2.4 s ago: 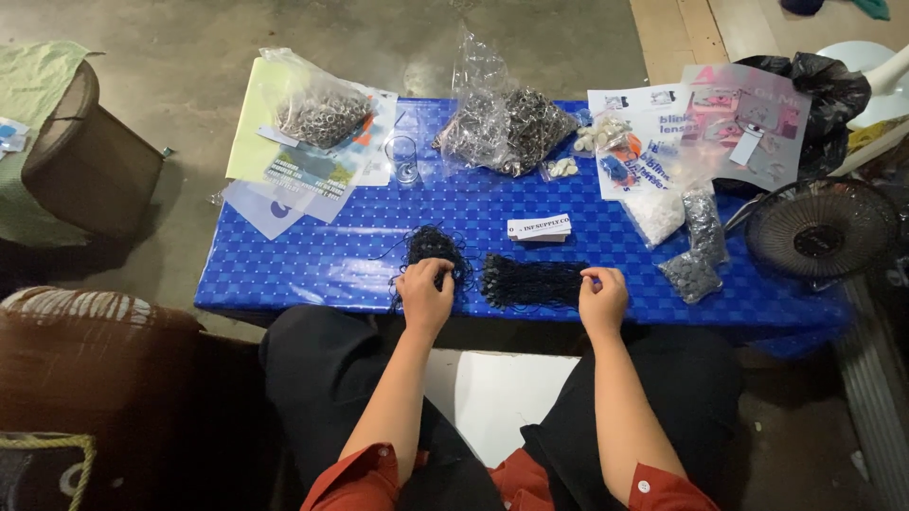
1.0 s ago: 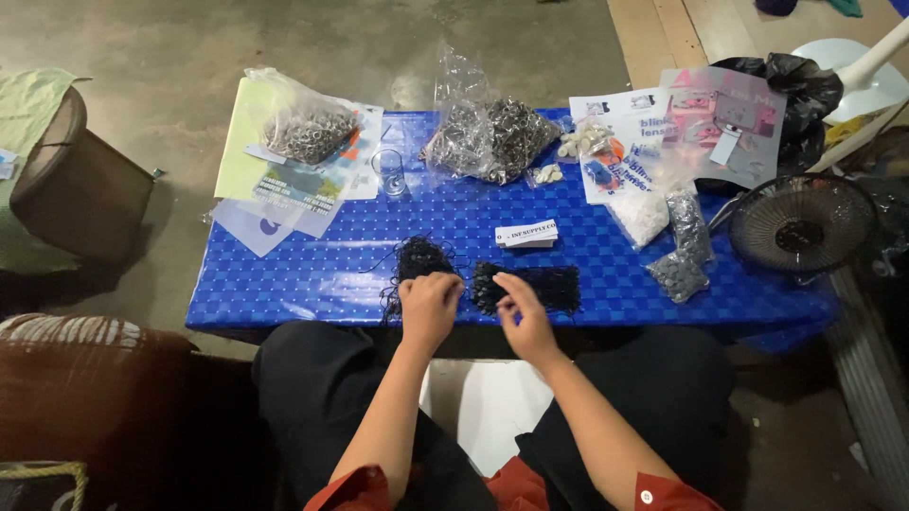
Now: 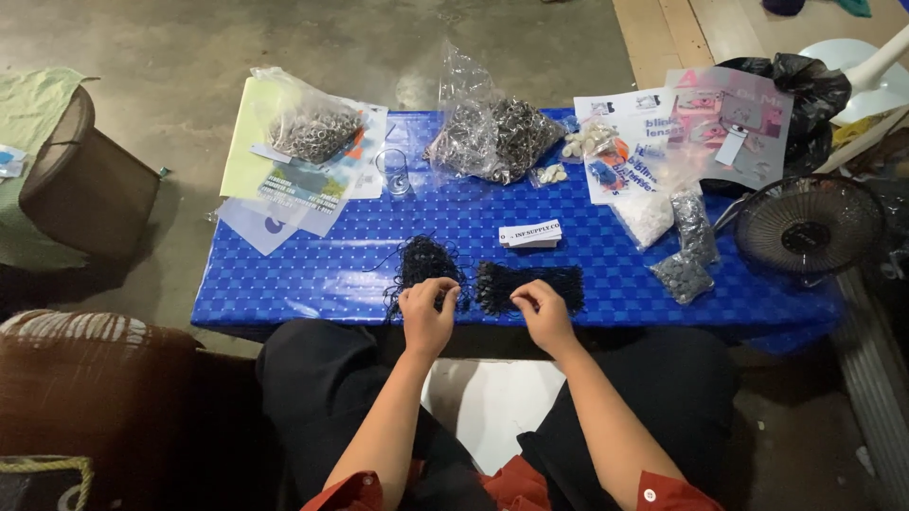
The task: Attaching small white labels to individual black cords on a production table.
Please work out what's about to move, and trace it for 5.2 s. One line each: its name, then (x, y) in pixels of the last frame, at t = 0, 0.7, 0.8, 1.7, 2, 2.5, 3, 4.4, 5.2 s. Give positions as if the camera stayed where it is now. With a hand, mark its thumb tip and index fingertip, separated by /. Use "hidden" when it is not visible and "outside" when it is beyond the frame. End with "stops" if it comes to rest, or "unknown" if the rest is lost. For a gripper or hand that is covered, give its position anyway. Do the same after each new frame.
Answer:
thin black cord: (486, 294) (524, 288) (525, 288) hidden hidden hidden hidden hidden hidden
thin black cord: hidden hidden hidden hidden hidden hidden (455, 291) (489, 315) (497, 297)
left hand: (455, 290)/(456, 290) (477, 293)/(475, 291) (477, 295)/(476, 293) (454, 291)/(455, 280) (439, 289)/(443, 284) (435, 281)/(441, 278) (451, 294)/(456, 291) (485, 319)/(495, 310) (468, 303)/(478, 295)
right hand: (513, 299)/(511, 299) (573, 289)/(572, 288) (573, 288)/(571, 288) (575, 289)/(576, 285) (573, 289)/(572, 285) (560, 286)/(552, 283) (525, 296)/(514, 294) (489, 325)/(484, 314) (521, 294)/(518, 294)

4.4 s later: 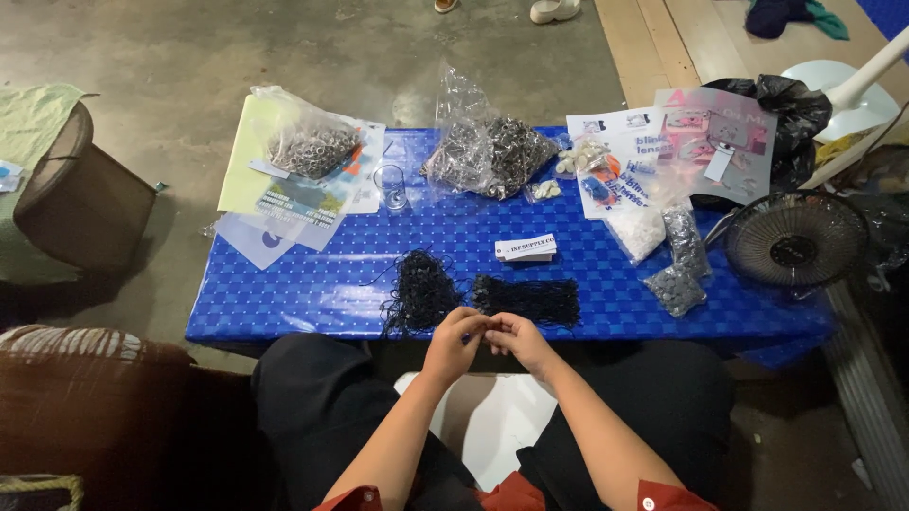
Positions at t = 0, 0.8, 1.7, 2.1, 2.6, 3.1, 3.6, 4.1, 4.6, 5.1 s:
thin black cord: (486, 326) (493, 309) (514, 296) (524, 300) (525, 302) hidden hidden hidden hidden hidden
left hand: (481, 330)/(491, 322) (465, 315)/(474, 307) (467, 306)/(470, 295) (475, 304)/(479, 297) (478, 301)/(482, 294) (421, 293)/(426, 285) (424, 288)/(427, 283) (424, 277)/(428, 274) (499, 321)/(504, 309) (481, 308)/(489, 301)
right hand: (485, 336)/(480, 326) (517, 306)/(514, 306) (558, 292)/(559, 295) (573, 298)/(573, 300) (571, 302)/(572, 303) (573, 302)/(571, 299) (573, 300)/(570, 298) (558, 294)/(551, 293) (486, 330)/(483, 294) (515, 305)/(511, 305)

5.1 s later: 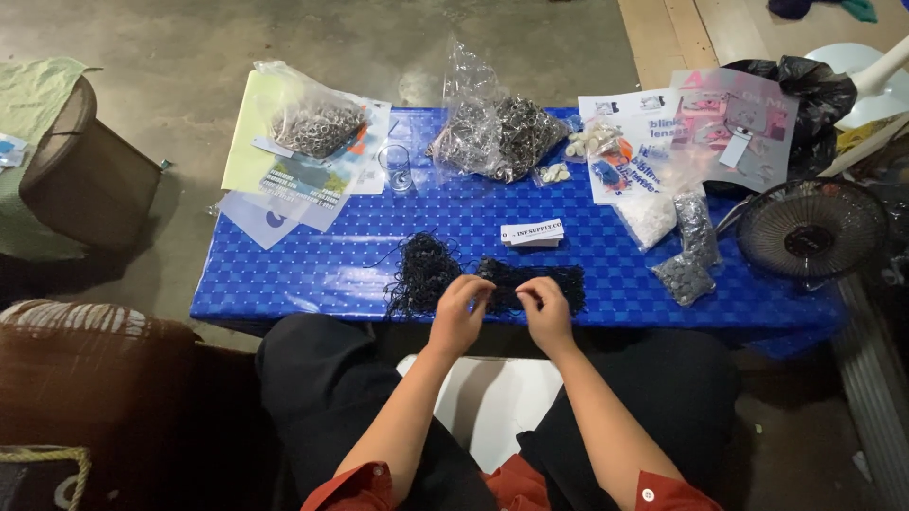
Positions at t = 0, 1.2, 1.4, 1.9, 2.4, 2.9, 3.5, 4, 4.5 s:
thin black cord: hidden hidden hidden hidden hidden (460, 298) (478, 295) (494, 302) (507, 282)
left hand: (486, 294)/(495, 288) (438, 285)/(433, 268) (421, 320)/(386, 282) (411, 276)/(413, 266) (420, 257)/(423, 238) (462, 303)/(463, 298) (476, 299)/(478, 293) (479, 300)/(483, 297) (453, 289)/(459, 284)
right hand: (520, 293)/(517, 292) (587, 287)/(585, 278) (584, 287)/(581, 278) (582, 287)/(580, 279) (581, 288)/(578, 280) (578, 288)/(577, 280) (535, 290)/(526, 283) (505, 301)/(501, 304) (559, 278)/(553, 280)

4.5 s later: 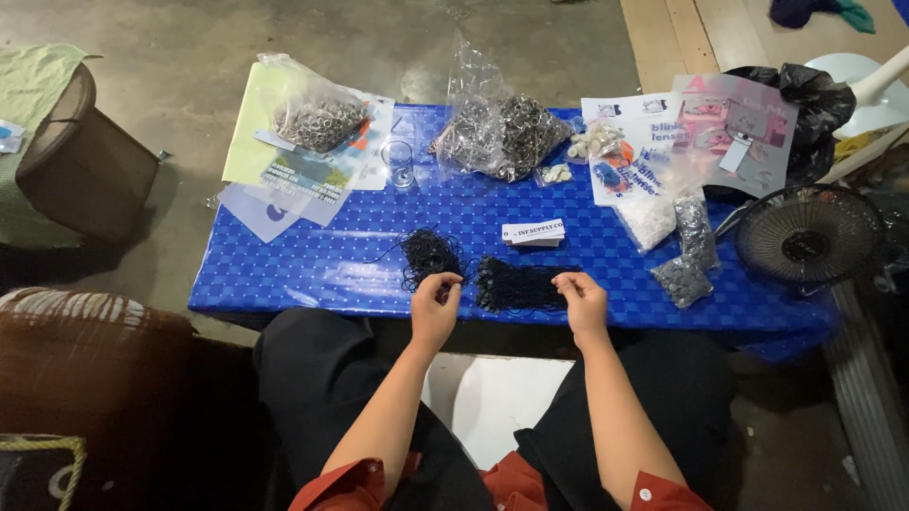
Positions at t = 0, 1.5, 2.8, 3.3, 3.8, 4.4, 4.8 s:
thin black cord: hidden hidden (494, 308) (491, 306) (499, 283) (534, 292) hidden
left hand: (455, 287)/(461, 282) (417, 284)/(423, 272) (489, 314)/(491, 306) (480, 300)/(483, 295) (449, 280)/(448, 277) (485, 294)/(486, 290) (446, 280)/(452, 278)
right hand: (560, 278)/(555, 280) (581, 293)/(580, 291) (497, 312)/(492, 304) (494, 316)/(493, 316) (548, 292)/(544, 293) (586, 290)/(583, 291) (581, 290)/(582, 289)

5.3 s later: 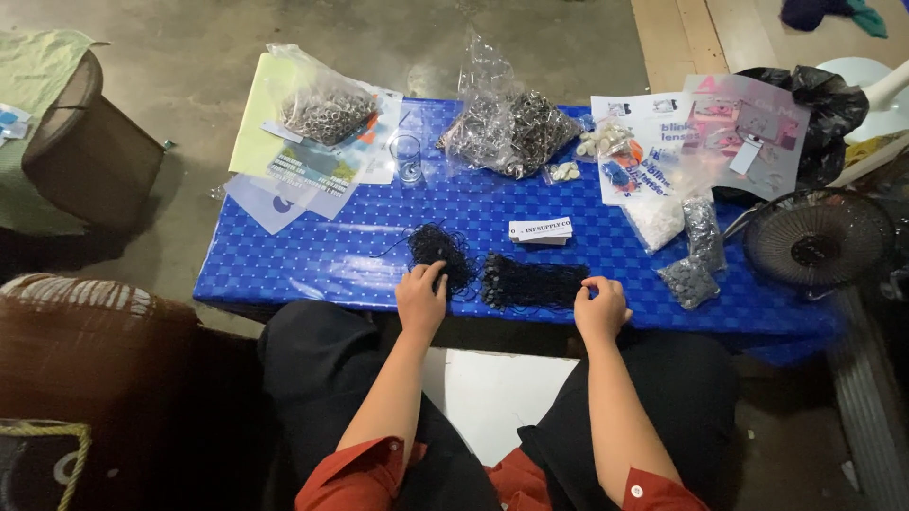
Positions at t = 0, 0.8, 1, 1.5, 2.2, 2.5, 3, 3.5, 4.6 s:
thin black cord: hidden hidden hidden hidden (496, 291) (498, 282) (534, 279) (542, 284) hidden
left hand: (443, 276)/(444, 267) (408, 281)/(415, 269) (417, 282)/(417, 272) (439, 270)/(440, 269) (478, 283)/(477, 279) (461, 274)/(459, 271) (484, 283)/(482, 281) (492, 282)/(489, 282) (450, 269)/(445, 259)
right hand: (584, 290)/(583, 288) (582, 292)/(580, 288) (581, 292)/(577, 287) (575, 288)/(571, 281) (516, 295)/(510, 298) (538, 283)/(532, 287) (587, 279)/(586, 281) (594, 290)/(593, 290) (589, 287)/(588, 284)

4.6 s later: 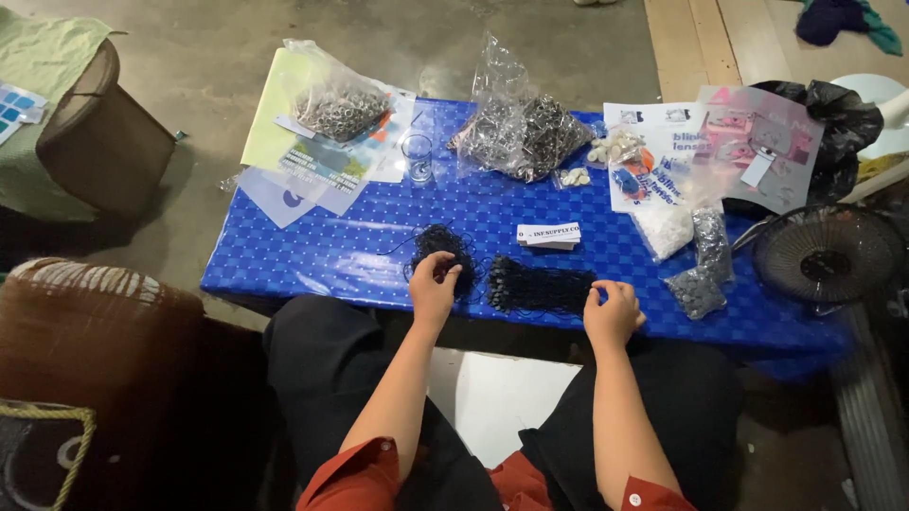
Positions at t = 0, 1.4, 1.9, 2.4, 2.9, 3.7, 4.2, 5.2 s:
thin black cord: hidden (515, 306) (505, 303) (500, 298) (481, 288) (481, 292) (504, 279) hidden
left hand: (457, 268)/(452, 258) (518, 307)/(521, 298) (506, 293)/(500, 289) (497, 282)/(488, 281) (462, 260)/(456, 260) (460, 284)/(447, 264) (466, 273)/(462, 271) (461, 286)/(456, 263)
right hand: (595, 292)/(593, 289) (505, 319)/(501, 292) (510, 310)/(505, 305) (508, 313)/(503, 308) (501, 314)/(498, 309) (508, 302)/(507, 299) (545, 285)/(544, 280) (590, 292)/(588, 287)

